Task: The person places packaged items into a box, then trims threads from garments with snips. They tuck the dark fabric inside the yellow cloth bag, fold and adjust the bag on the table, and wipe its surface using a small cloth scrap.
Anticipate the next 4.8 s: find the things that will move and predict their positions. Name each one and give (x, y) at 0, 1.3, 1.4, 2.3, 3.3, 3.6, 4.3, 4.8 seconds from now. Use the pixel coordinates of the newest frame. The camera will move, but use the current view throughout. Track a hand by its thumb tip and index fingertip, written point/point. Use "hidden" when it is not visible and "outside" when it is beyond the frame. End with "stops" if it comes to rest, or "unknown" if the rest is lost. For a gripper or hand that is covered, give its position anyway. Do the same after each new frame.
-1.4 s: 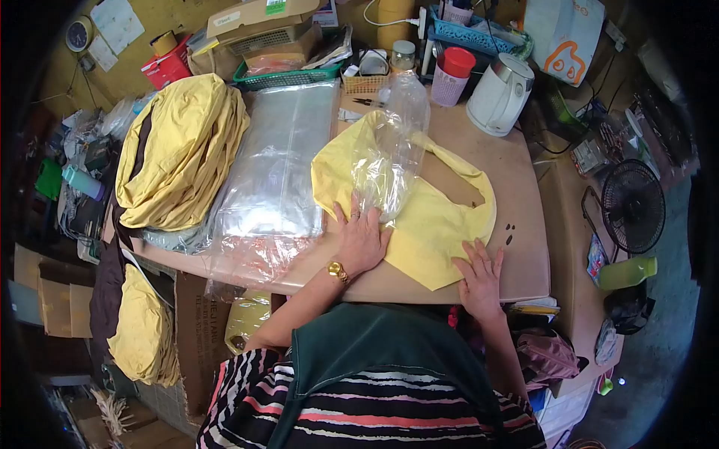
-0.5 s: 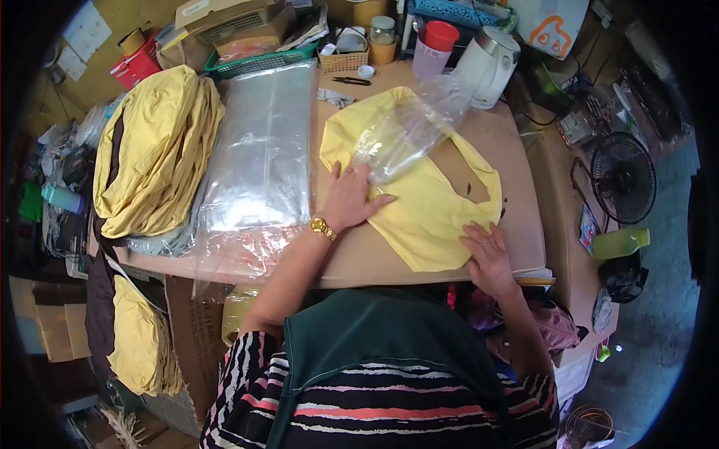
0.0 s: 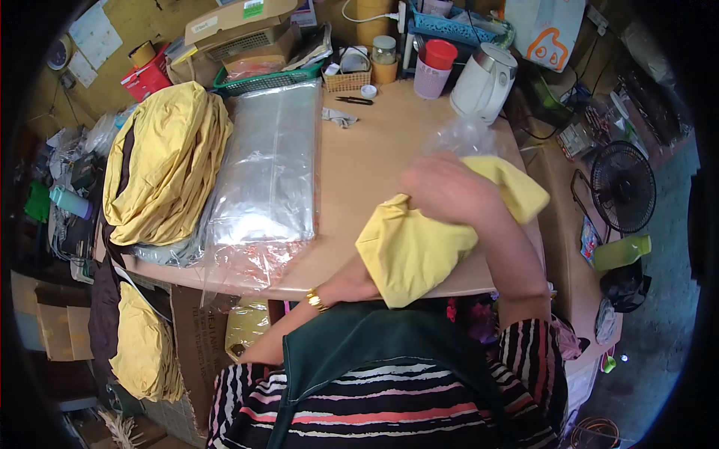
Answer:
yellow cloth shoulder bag: (433, 236) (351, 157) (330, 138) (418, 202) (406, 188) (447, 184) (446, 195) (417, 217)
clear plastic packaging bag: (463, 140) (333, 120) (336, 131) (388, 203) (410, 198) (453, 209) (450, 220) (430, 231)
left hand: (402, 273)/(399, 227) (351, 187)/(423, 143) (374, 221)/(455, 208) (352, 324)/(357, 306) (537, 298)/(541, 293) (415, 220)/(397, 158) (388, 247)/(391, 246) (365, 262)/(369, 259)
right hand: (421, 193)/(414, 193) (376, 172)/(375, 135) (365, 149)/(367, 117) (413, 159)/(420, 136) (368, 198)/(372, 161) (387, 192)/(392, 158) (384, 218)/(384, 173) (403, 194)/(410, 155)

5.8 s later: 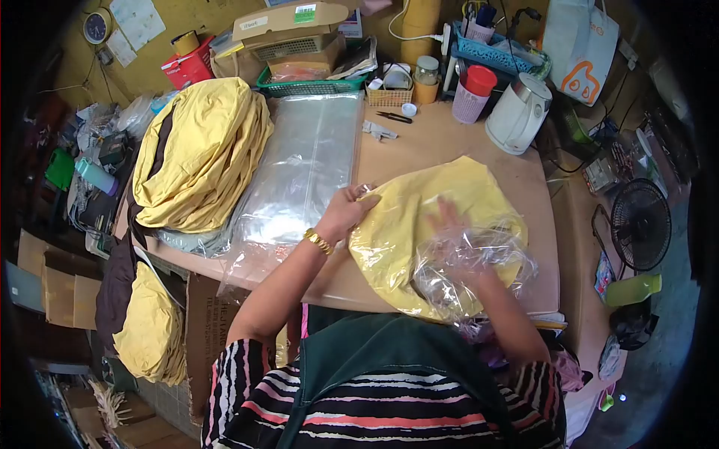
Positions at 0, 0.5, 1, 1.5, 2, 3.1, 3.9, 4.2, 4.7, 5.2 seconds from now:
yellow cloth shoulder bag: (427, 224) (368, 166) (343, 215) (344, 223) (342, 221) (346, 219) (287, 206) (293, 231) (303, 236) (302, 242)
clear plastic packaging bag: (444, 247) (409, 175) (399, 218) (389, 224) (389, 219) (388, 223) (385, 191) (339, 221) (351, 227) (352, 220)
left hand: (379, 197)/(379, 192) (294, 128)/(294, 139) (299, 253)/(295, 257) (344, 250)/(335, 216) (313, 130)/(300, 138) (373, 288)/(376, 249) (260, 212)/(239, 188) (418, 228)/(427, 191) (280, 139)/(268, 134) (242, 151)/(235, 143)
right hand: (428, 248)/(433, 213) (506, 166)/(500, 175) (539, 247)/(539, 246) (507, 240)/(526, 223) (485, 198)/(505, 189) (496, 212)/(501, 215) (549, 100)/(551, 95) (437, 212)/(434, 214) (477, 222)/(479, 219) (492, 175)/(494, 183)

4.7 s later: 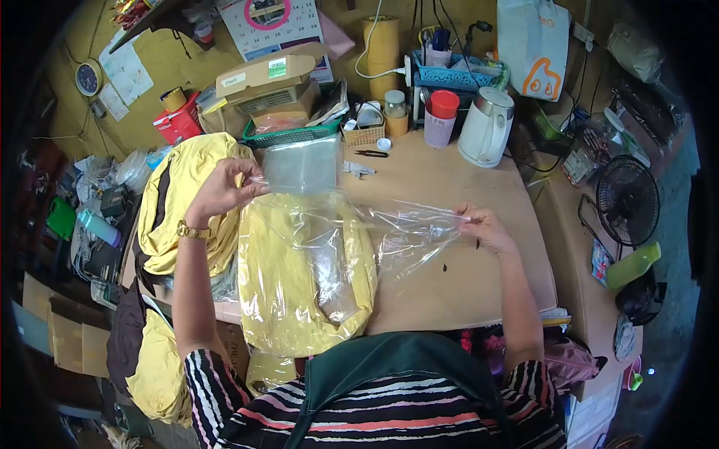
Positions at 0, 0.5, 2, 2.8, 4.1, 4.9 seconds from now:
clear plastic packaging bag: (337, 258) (332, 251) (337, 248) (324, 249) (312, 260) (311, 258)
left hand: (266, 189)/(256, 185) (235, 201)/(228, 195) (206, 165)/(216, 172) (378, 252)/(383, 250) (362, 250)/(351, 250) (373, 254)/(377, 246)
right hand: (455, 237)/(457, 234) (456, 191)/(461, 198) (488, 195)/(484, 198) (415, 200)/(416, 194) (377, 249)/(375, 232) (383, 248)/(377, 242)

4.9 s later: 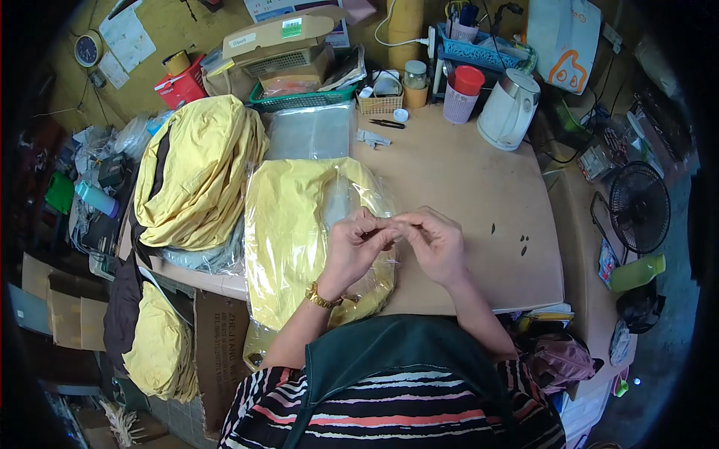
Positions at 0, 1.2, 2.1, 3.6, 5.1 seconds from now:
yellow cloth shoulder bag: (303, 233) (303, 233) (303, 233) (464, 220) (461, 221)
clear plastic packaging bag: (324, 233) (329, 233) (329, 236) (422, 218) (419, 218)
left hand: (391, 232)/(396, 223) (398, 242)/(402, 229) (400, 235)/(399, 232) (347, 202)/(333, 206) (354, 222)/(357, 222)
right hand: (403, 227)/(398, 220) (413, 227)/(411, 225) (412, 229)/(412, 235) (452, 199)/(465, 176) (450, 196)/(461, 176)

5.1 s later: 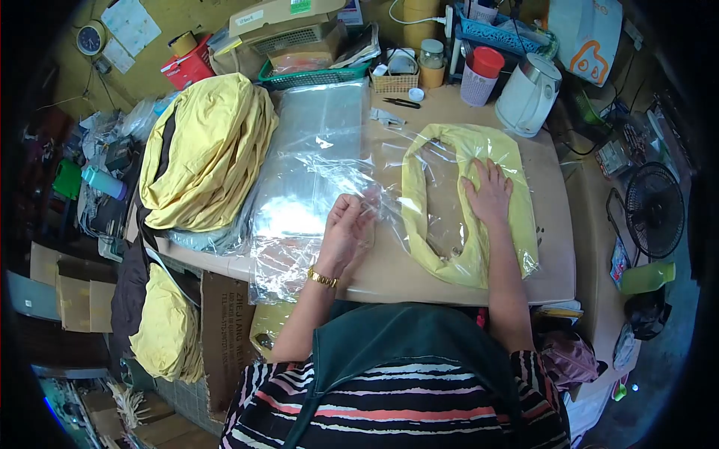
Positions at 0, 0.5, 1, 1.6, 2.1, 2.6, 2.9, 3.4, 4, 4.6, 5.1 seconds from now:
yellow cloth shoulder bag: (476, 208) (477, 205) (474, 204) (471, 204) (466, 212) (459, 207) (465, 203) (204, 278) (276, 321) stops
clear plastic packaging bag: (433, 202) (432, 199) (430, 198) (422, 201) (423, 211) (407, 213) (404, 213) (220, 305) (284, 342) (268, 333) (268, 333)
left hand: (364, 204)/(368, 204) (388, 190)/(371, 172) (360, 193)/(355, 182) (326, 215)/(321, 219) (397, 213)/(387, 177) (309, 196)/(281, 173) (328, 205)/(307, 176) (230, 345)/(225, 340) (283, 381)/(273, 389) (171, 272)/(158, 270) (194, 161)/(192, 168)
right hand: (465, 181)/(478, 160) (465, 179)/(479, 159) (468, 177)/(482, 158) (463, 175)/(478, 156) (444, 160)/(450, 141) (468, 154)/(468, 138) (505, 200)/(512, 185) (218, 273)/(207, 273) (284, 335)/(279, 330) (404, 161)/(398, 150) (412, 113)/(405, 103)

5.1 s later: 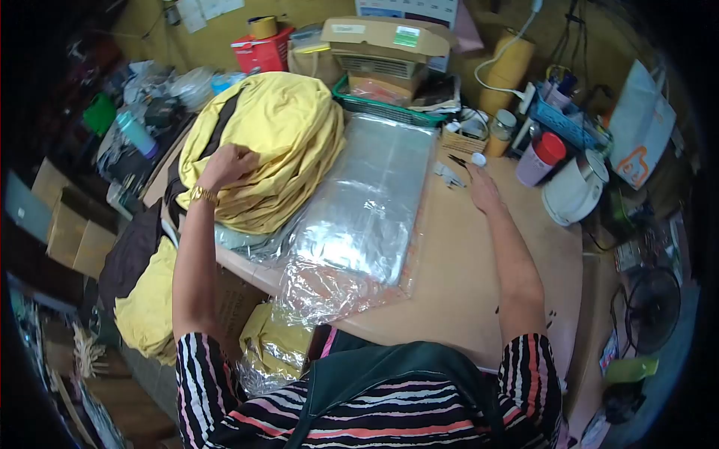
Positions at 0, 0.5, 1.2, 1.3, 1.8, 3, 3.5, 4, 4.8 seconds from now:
yellow cloth bag with dark lining pulled out: (261, 132) (329, 191) (402, 260) (407, 258) (441, 276) (460, 279) (465, 290) (464, 294) (472, 303)
black thread snips: (458, 162) (492, 210) (530, 266) (473, 251) (543, 247) (477, 268) (492, 265) (462, 240) (453, 252)
left hand: (256, 158)/(249, 163) (400, 274)/(405, 247) (463, 328)/(471, 311) (463, 351)/(474, 347) (363, 226)/(336, 206) (440, 318)/(449, 285) (427, 191)/(423, 188) (376, 221)/(374, 212) (428, 259)/(420, 230)
right hand: (473, 178)/(468, 166) (505, 218)/(503, 216) (511, 268)/(502, 289) (456, 248)/(440, 260) (524, 247)/(525, 242) (480, 270)/(487, 251) (484, 269)/(484, 257) (451, 251)/(458, 254) (436, 250)/(440, 252)

